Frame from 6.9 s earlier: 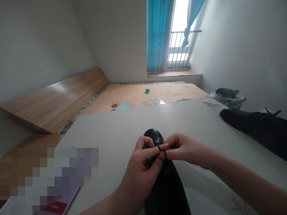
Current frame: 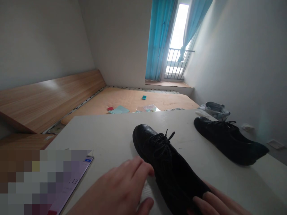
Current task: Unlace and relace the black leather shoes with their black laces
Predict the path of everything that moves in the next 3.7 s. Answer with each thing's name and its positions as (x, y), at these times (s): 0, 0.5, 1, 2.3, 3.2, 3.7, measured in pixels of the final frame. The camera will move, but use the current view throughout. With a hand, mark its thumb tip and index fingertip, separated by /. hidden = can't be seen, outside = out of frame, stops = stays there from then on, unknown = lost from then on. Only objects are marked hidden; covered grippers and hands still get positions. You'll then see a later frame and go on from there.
black leather shoe: hidden (161, 174) (161, 175) (158, 163) (159, 168) (164, 168)
black shoelace: (162, 142) (162, 142) (162, 142) (160, 150) (158, 156) (161, 159)
left hand: (143, 193)/(154, 177) (144, 173)/(147, 151) (149, 176)/(155, 168) (146, 143)/(144, 159) (148, 169)/(155, 166) (155, 172)/(150, 174)

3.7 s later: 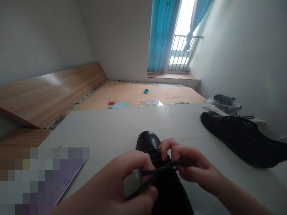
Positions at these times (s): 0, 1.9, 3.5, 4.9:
black leather shoe: (165, 182) (160, 177) (161, 178) (163, 182)
black shoelace: (161, 168) (163, 162) hidden (164, 138)
left hand: (153, 187)/(145, 190) (146, 166)/(154, 156) (144, 163)/(156, 160) (109, 126)/(109, 147)
right hand: (178, 175)/(185, 173) (185, 179)/(188, 187) unknown

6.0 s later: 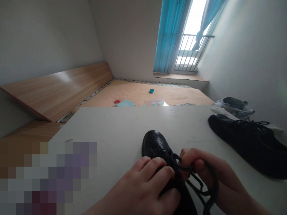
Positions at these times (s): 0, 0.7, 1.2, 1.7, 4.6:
black leather shoe: (173, 170) (176, 181) (179, 184) (178, 184) (177, 189)
black shoelace: (200, 178) (192, 173) (185, 172) (215, 149) (203, 179)
left hand: (180, 206)/(176, 192) (180, 214)/(173, 189) (180, 213)/(176, 191) outside/(175, 192) (165, 185)/(167, 180)
right hand: (199, 158)/(187, 172) (187, 155)/(175, 168) (179, 149)/(171, 166) (224, 129)/(209, 148) (210, 96)/(204, 106)

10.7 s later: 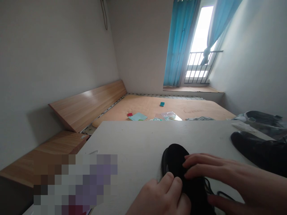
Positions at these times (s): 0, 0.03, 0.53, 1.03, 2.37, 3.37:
black leather shoe: (167, 170) (166, 170) (167, 168) (168, 167) (167, 168) (196, 211)
black shoelace: (215, 194) (215, 194) (215, 194) (216, 186) hidden hidden
black insole: (188, 182) (189, 182) (190, 182) (192, 185) (185, 174) (199, 200)
left hand: (178, 194)/(179, 200) (177, 194)/(179, 200) (175, 193)/(180, 196) (177, 198)/(181, 197) (181, 198)/(190, 197) (183, 201)/(187, 201)
right hand: (207, 197)/(189, 173) (207, 191)/(189, 166) outside/(210, 168) (210, 194)/(204, 189) (216, 185)/(221, 202) (185, 170)/(183, 179)

